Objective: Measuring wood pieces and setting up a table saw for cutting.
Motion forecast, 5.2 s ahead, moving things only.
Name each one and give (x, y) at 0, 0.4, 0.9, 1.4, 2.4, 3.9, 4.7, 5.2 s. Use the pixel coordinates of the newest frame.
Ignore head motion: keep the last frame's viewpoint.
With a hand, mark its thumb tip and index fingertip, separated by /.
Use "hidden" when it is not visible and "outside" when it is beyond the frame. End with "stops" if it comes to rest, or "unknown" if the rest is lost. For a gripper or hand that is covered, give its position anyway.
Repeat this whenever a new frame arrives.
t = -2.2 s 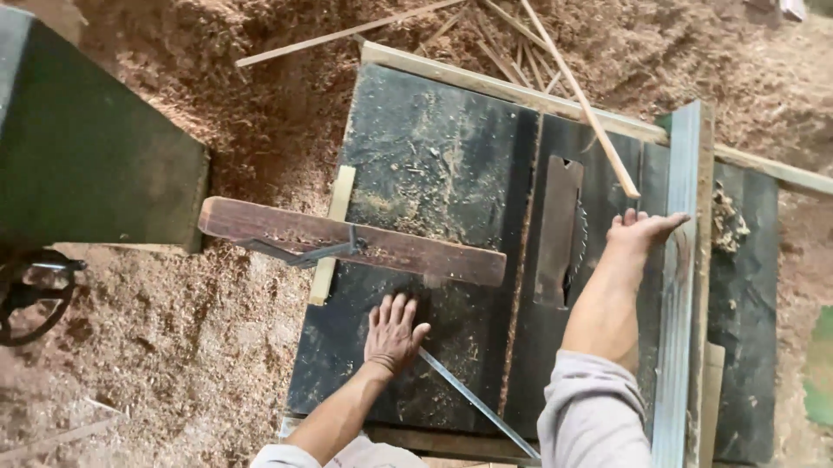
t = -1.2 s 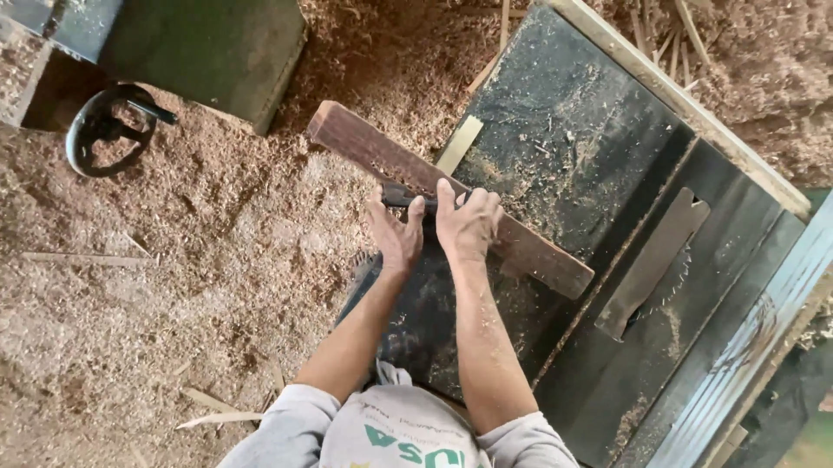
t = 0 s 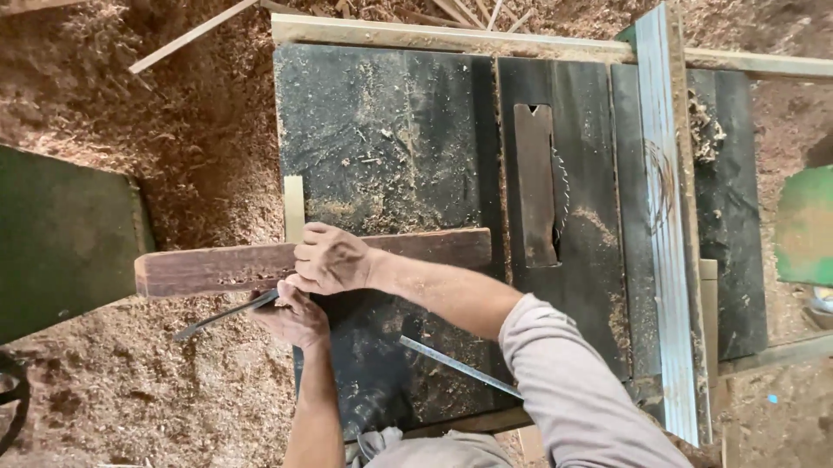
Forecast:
black metal bar clamp: (247, 307) (247, 308) (271, 292) (267, 300) (281, 283) (304, 269) (307, 265) (316, 270)
left hand: (282, 277)/(246, 295) (281, 278)/(249, 296) (284, 277)/(254, 289) (284, 284)/(251, 296) (292, 276)/(256, 299) (287, 278)/(251, 295) (260, 271)/(249, 286) (261, 282)/(269, 290)
right hand: (290, 279)/(310, 270) (289, 281)/(310, 278) (309, 271)/(320, 252) (265, 291)/(288, 268) (309, 283)/(288, 256) (321, 275)/(309, 253) (317, 288)/(313, 241) (320, 287)/(313, 240)

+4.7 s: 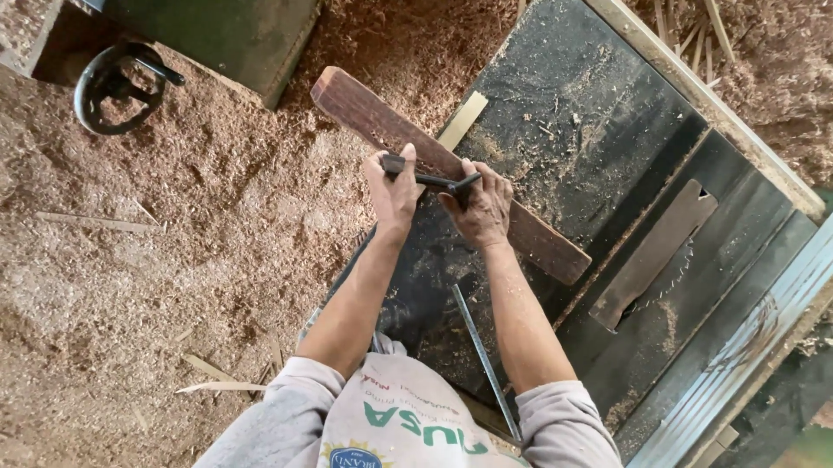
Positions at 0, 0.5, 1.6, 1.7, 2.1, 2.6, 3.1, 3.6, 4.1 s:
long reddish-brown plank: (449, 175) (449, 175) (449, 177) (451, 178) (464, 192) (462, 193) (455, 189) (483, 200) (502, 232)
black metal bar clamp: (427, 178) (427, 188) (326, 174) (301, 177) (293, 267) stops
short light-brown wood block: hidden hidden (333, 175) (310, 174) (366, 198) stops
left hand: (418, 153)/(393, 159) (405, 162)/(401, 174) (295, 169)/(289, 182) (268, 172)/(258, 184) (301, 221)/(268, 204) (415, 205)/(401, 190) (416, 203)/(405, 196) (418, 199)/(409, 201) (401, 215)/(406, 190)
right hand: (437, 200)/(465, 163) (438, 202)/(465, 162) (439, 201)/(465, 164) (440, 201)/(467, 164) (468, 220)/(497, 192) (488, 242)/(524, 215) (469, 236)/(502, 195) (495, 237)/(522, 198) (518, 272)/(551, 237)

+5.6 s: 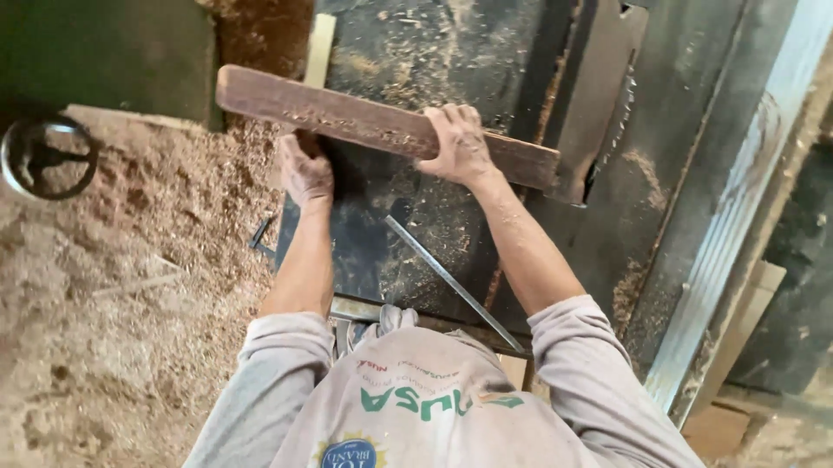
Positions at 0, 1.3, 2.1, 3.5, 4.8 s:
long reddish-brown plank: (388, 127) (376, 125) (384, 125) (397, 126) (406, 131)
steel ruler: (454, 283) (454, 283) (483, 272) (675, 171) (642, 185)
left hand: (309, 141)/(301, 143) (320, 142)/(285, 132) (496, 189)/(510, 131) (603, 155)/(631, 129) (574, 146)/(561, 107)
right hand: (422, 165)/(427, 112) (457, 241)/(475, 218) (531, 308)/(525, 299) (695, 198)/(690, 196) (677, 194)/(669, 189)

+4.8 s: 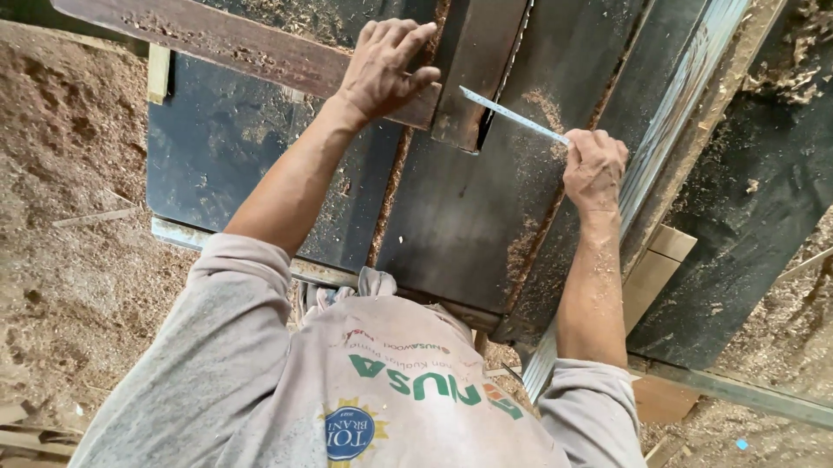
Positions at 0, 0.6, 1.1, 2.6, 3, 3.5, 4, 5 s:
long reddish-brown plank: (247, 45) (249, 50) (253, 50) (271, 49) (281, 48) (278, 49) (277, 54) (236, 45)
steel ruler: (547, 133) (540, 126) (540, 127) (351, 82) (342, 70) (338, 71) (343, 70) (543, 128)
left hand: (440, 75)/(434, 27) (390, 133)/(389, 54) (392, 132)/(386, 57) (179, 59)/(155, 51) (194, 71)/(148, 33) (192, 70)/(154, 32) (189, 52)/(158, 41) (371, 132)/(365, 52)
right hand: (575, 144)/(567, 138) (566, 133)/(559, 126) (566, 137)/(556, 127) (354, 125)/(372, 60) (362, 115)/(366, 59) (358, 118)/(363, 62) (350, 110)/(378, 53) (553, 135)/(547, 127)

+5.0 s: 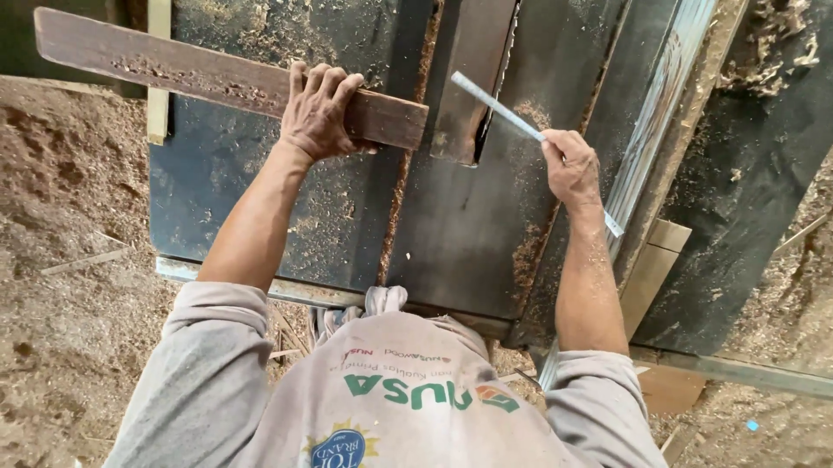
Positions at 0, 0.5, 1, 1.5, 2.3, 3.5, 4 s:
long reddish-brown plank: (232, 81) (248, 78) (251, 80) (246, 81) (240, 81) (249, 82) (251, 82)
steel ruler: (538, 137) (567, 108) (599, 106) (557, 110) (524, 130) stops
left hand: (369, 153)/(359, 78) (461, 108)/(465, 67) (486, 93)/(506, 74) (471, 96)/(499, 71) (389, 155)/(373, 77) stops
right hand: (547, 142)/(540, 134) (578, 124)/(571, 114) (601, 135)/(598, 128) (583, 128)/(574, 118) (550, 129)/(541, 130) (545, 136)/(536, 133) (546, 135)/(536, 131)

